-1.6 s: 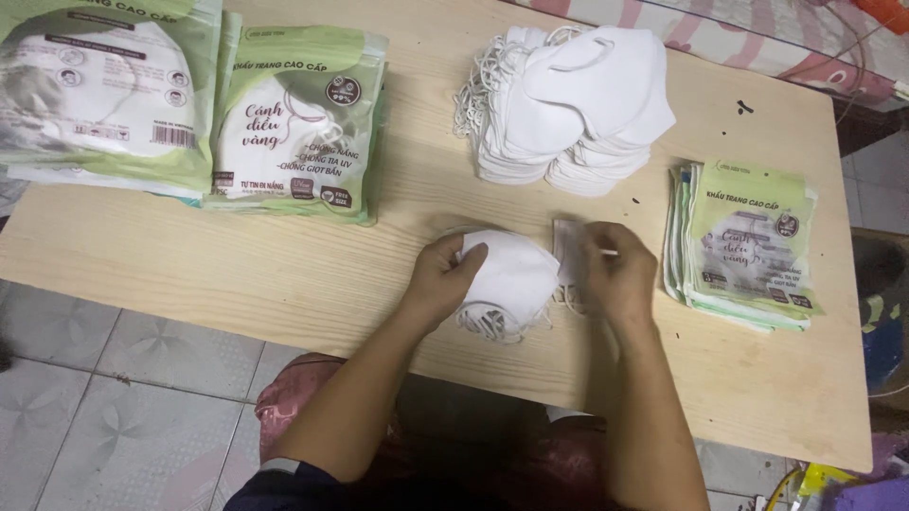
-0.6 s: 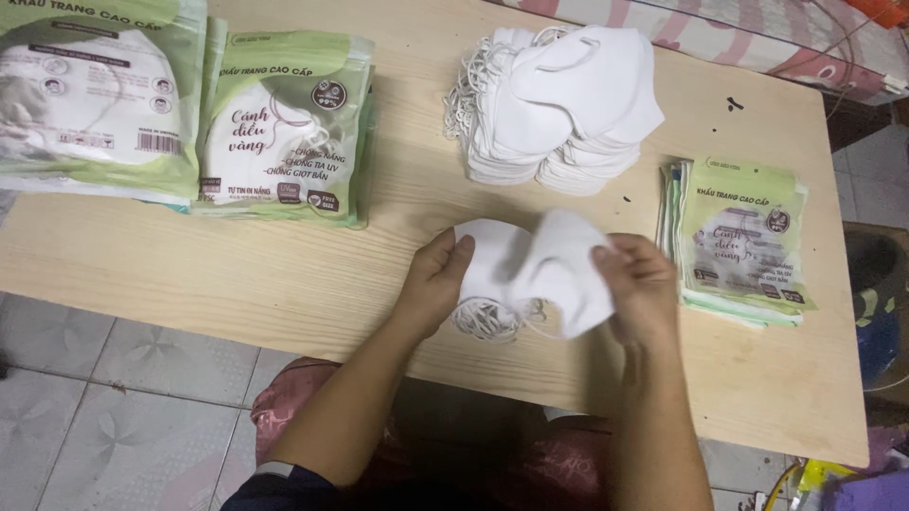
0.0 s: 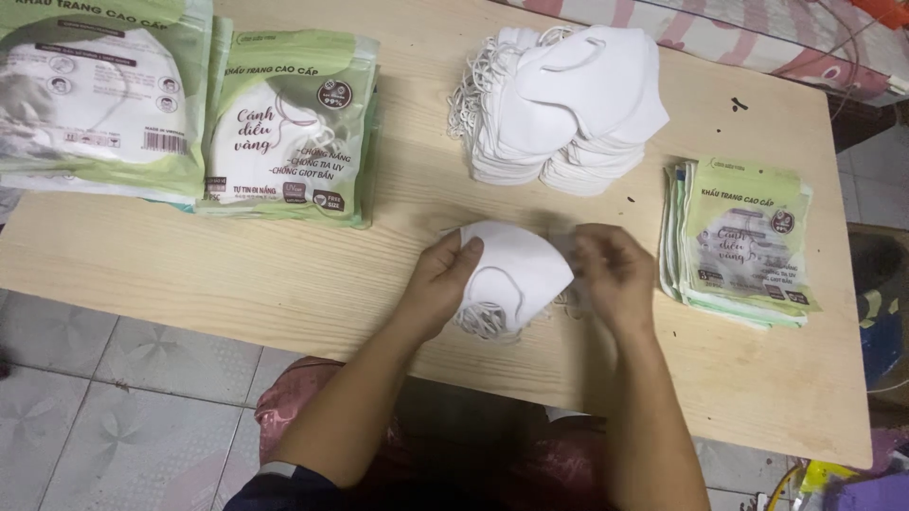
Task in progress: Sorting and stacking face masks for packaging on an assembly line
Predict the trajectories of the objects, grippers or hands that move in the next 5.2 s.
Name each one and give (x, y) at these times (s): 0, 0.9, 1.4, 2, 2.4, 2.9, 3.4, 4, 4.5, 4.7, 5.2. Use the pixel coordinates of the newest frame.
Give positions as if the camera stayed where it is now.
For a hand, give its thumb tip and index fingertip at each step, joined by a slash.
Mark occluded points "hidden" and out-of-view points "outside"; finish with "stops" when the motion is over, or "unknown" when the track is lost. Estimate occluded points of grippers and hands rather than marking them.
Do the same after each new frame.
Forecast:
stack of white face masks: (508, 275) (496, 268) (497, 275) (498, 272) (504, 274) (471, 245) (480, 246) (494, 257) (491, 268) (506, 278) (505, 270)
small pile of white face masks: hidden hidden hidden hidden hidden hidden (590, 264) (613, 249) stops
white face mask: hidden (630, 236) (526, 268) (581, 261) (512, 267) hidden hidden hidden hidden hidden hidden
white face mask: hidden hidden hidden hidden hidden hidden hidden (603, 243) (532, 272) (516, 278) hidden
left hand: (475, 237)/(494, 237) (463, 232)/(477, 225) (468, 228)/(489, 224) (469, 234)/(487, 230) (448, 225)/(477, 230) (424, 212)/(438, 205) (438, 217)/(451, 212) (465, 230)/(479, 230) (471, 233)/(488, 233) (472, 235)/(500, 236) (473, 237)/(483, 229)
right hand: (579, 241)/(579, 228) (677, 253)/(698, 242) (563, 258)/(573, 244) (625, 247)/(632, 243) (537, 252)/(544, 242) (486, 288)/(515, 230) (602, 264)/(639, 214) (625, 251)/(638, 240) (560, 262)/(567, 251) (536, 263)/(542, 251) (613, 239)/(641, 216)

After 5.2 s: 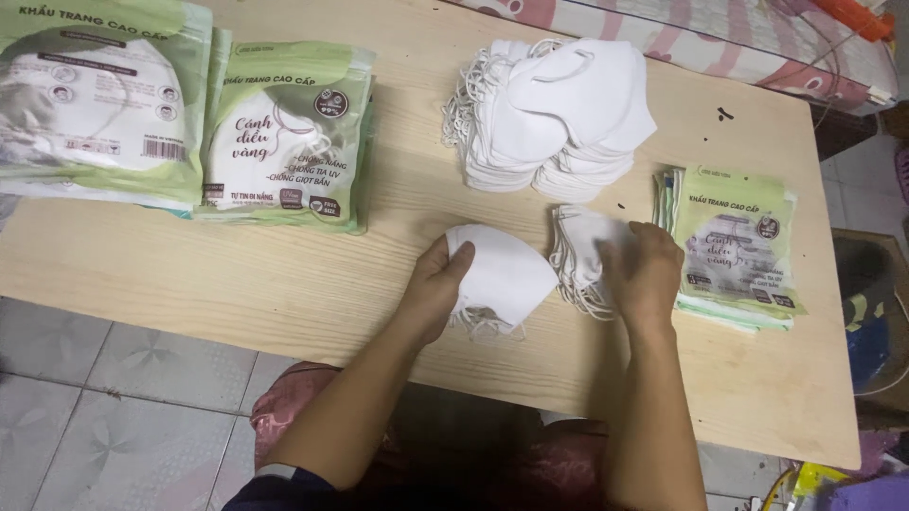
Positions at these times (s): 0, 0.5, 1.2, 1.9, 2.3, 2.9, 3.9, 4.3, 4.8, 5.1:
stack of white face masks: (498, 275) (496, 273) (475, 272) (477, 271) (497, 282) (508, 285) (500, 281) (494, 280) (498, 293) (501, 285)
white face mask: hidden (592, 253) (528, 273) (543, 258) (509, 280) hidden hidden hidden hidden hidden
white face mask: hidden hidden hidden hidden hidden hidden hidden (596, 255) (512, 296) hidden
left hand: (467, 243)/(477, 235) (465, 242)/(476, 236) (459, 236)/(473, 229) (461, 238)/(473, 237) (464, 232)/(485, 232) (483, 257)/(480, 214) (475, 257)/(490, 245) (478, 255)/(487, 244) (495, 254)/(497, 249) (477, 246)/(486, 247)
right hand: (604, 244)/(630, 222) (624, 244)/(635, 235) (568, 255)/(578, 253) (583, 243)/(592, 239) (545, 258)/(551, 253) (596, 257)/(643, 229) (607, 262)/(630, 242) (630, 249)/(641, 246) (527, 275)/(534, 260) (600, 245)/(604, 236)

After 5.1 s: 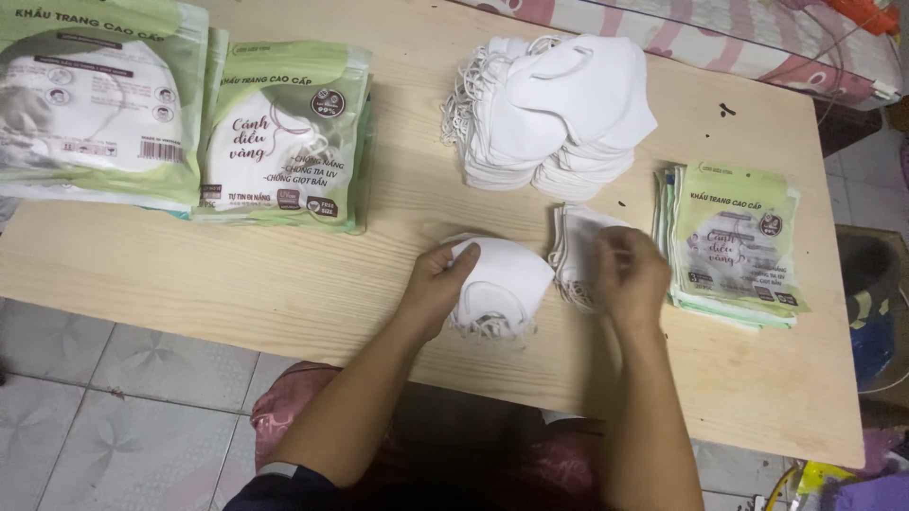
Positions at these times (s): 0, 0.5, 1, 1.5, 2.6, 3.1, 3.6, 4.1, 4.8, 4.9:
stack of white face masks: (500, 284) (498, 283) (487, 279) (494, 294) (507, 293) (511, 282) (498, 280) (488, 280) (483, 279) (480, 276)
white face mask: hidden (593, 253) (581, 276) (519, 292) hidden hidden hidden hidden hidden hidden
white face mask: hidden hidden hidden hidden hidden hidden (599, 255) (535, 279) (530, 274) (536, 270)
left hand: (476, 245)/(485, 245) (475, 244)/(483, 248) (464, 240)/(480, 244) (473, 236)/(499, 262) (487, 257)/(496, 256) (485, 258)/(505, 252) (478, 259)/(490, 252) (476, 240)/(493, 246) (474, 234)/(495, 240) (468, 237)/(488, 247)
right hand: (599, 242)/(603, 234) (613, 260)/(631, 243) (613, 259)/(625, 243) (538, 272)/(544, 259) (552, 258)/(557, 248) (605, 261)/(649, 232) (639, 246)/(657, 234) (565, 262)/(575, 250) (566, 255)/(576, 249) (577, 251)/(585, 246)

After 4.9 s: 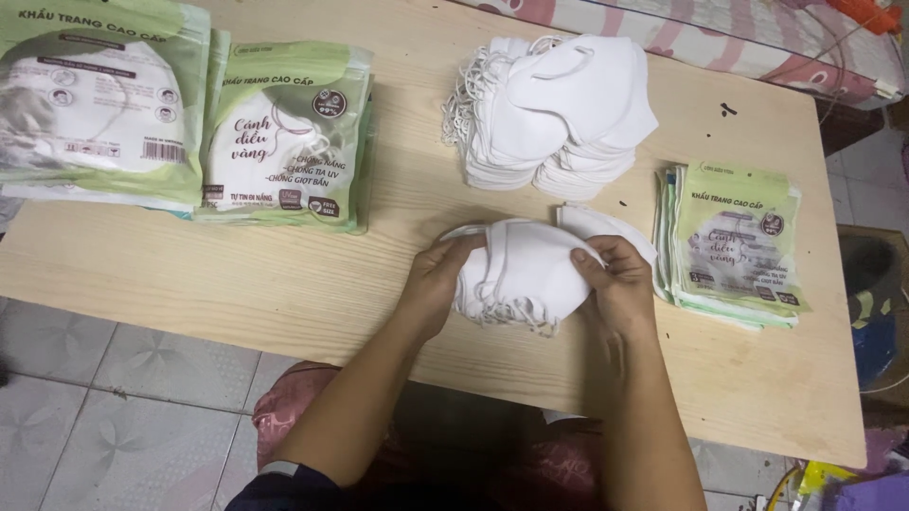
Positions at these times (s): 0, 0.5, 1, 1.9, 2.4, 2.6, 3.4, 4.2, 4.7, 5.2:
stack of white face masks: (481, 274) (496, 283) (498, 275) (492, 277) (502, 280) (505, 280) (489, 268) (490, 275) (483, 270) (498, 276)
white face mask: (537, 268) (517, 281) (622, 262) (577, 248) (508, 275) hidden hidden hidden hidden hidden
white face mask: hidden hidden hidden hidden hidden hidden (598, 243) (518, 269) (548, 264) (509, 267)
left hand: (469, 235)/(490, 245) (480, 247)/(491, 253) (468, 232)/(481, 246) (468, 237)/(481, 251) (488, 245)/(492, 249) (483, 249)/(487, 250) (454, 233)/(466, 230) (477, 238)/(485, 229) stops
right hand: (578, 249)/(586, 245) (541, 265)/(547, 252) (654, 244)/(659, 234) (630, 240)/(629, 235) (540, 252)/(545, 251) (578, 243)/(581, 238) (633, 244)/(649, 234) (549, 258)/(558, 252) (583, 246)/(594, 237) (548, 252)/(556, 249)

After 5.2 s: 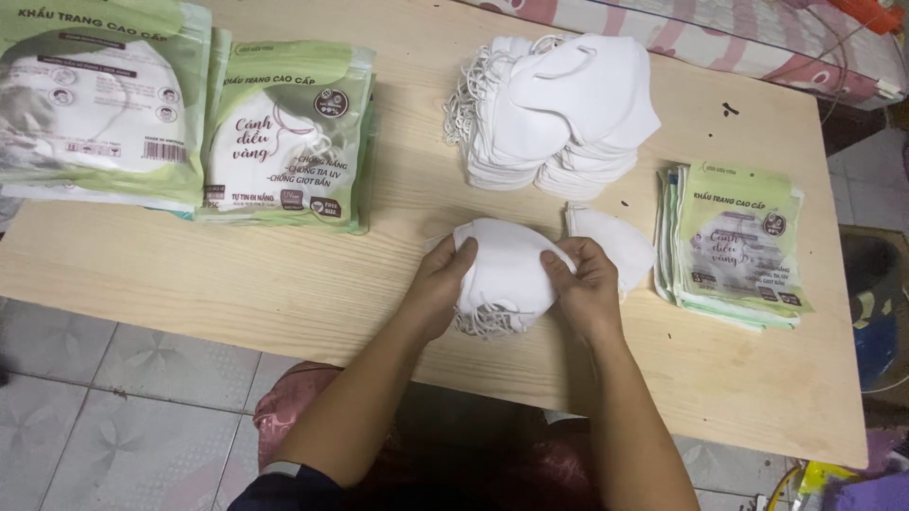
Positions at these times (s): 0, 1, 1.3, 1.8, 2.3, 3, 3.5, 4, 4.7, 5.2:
stack of white face masks: (500, 275) (497, 269) (494, 266) (491, 267) (480, 269) (495, 271) (499, 279) (479, 280) (486, 282) (490, 276)
white face mask: hidden hidden hidden (601, 250) (545, 270) hidden hidden hidden hidden hidden
white face mask: hidden hidden hidden hidden hidden hidden (594, 244) (530, 269) hidden hidden
left hand: (473, 235)/(483, 230) (468, 236)/(475, 231) (461, 230)/(467, 225) (459, 232)/(466, 229) (462, 232)/(471, 225) (462, 240)/(461, 222) (468, 251)/(483, 239) (466, 227)/(478, 236) (465, 244)/(471, 241) (461, 240)/(476, 228)
right hand: (550, 251)/(558, 249) (607, 242)/(606, 232) (595, 251)/(638, 219) (636, 241)/(639, 232) (572, 252)/(573, 246) (607, 240)/(633, 220) (611, 244)/(629, 225) (557, 248)/(562, 242) (599, 240)/(620, 226) (618, 243)/(629, 233)

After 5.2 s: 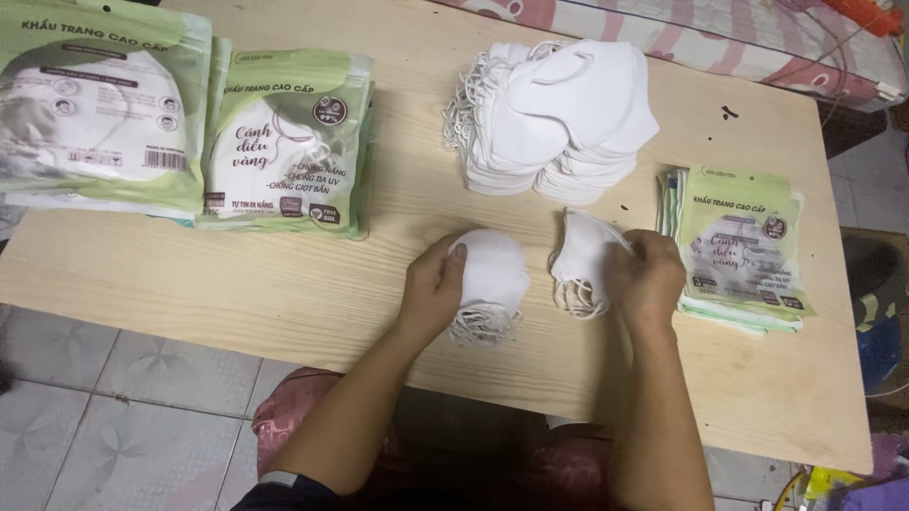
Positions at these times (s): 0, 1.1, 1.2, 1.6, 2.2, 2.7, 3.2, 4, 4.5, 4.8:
white face mask: (588, 251) (511, 286) (520, 277) (531, 286) (509, 293) hidden hidden hidden hidden hidden
white face mask: hidden hidden hidden hidden hidden hidden (591, 253) (510, 284) hidden hidden
left hand: (459, 245)/(475, 234) (477, 251)/(498, 255) (469, 249)/(490, 251) (471, 242)/(490, 243) (479, 253)/(497, 255) (443, 234)/(461, 233) (447, 233)/(465, 233) (459, 241)/(483, 242) (457, 239)/(468, 231) (455, 237)/(467, 233)
right hand: (618, 248)/(628, 238) (542, 263)/(549, 257) (560, 254)/(569, 249) (562, 263)/(570, 256) (538, 268)/(540, 267) (592, 259)/(633, 234) (623, 257)/(631, 251) (540, 269)/(544, 264) (603, 256)/(629, 229) (595, 268)/(632, 237)

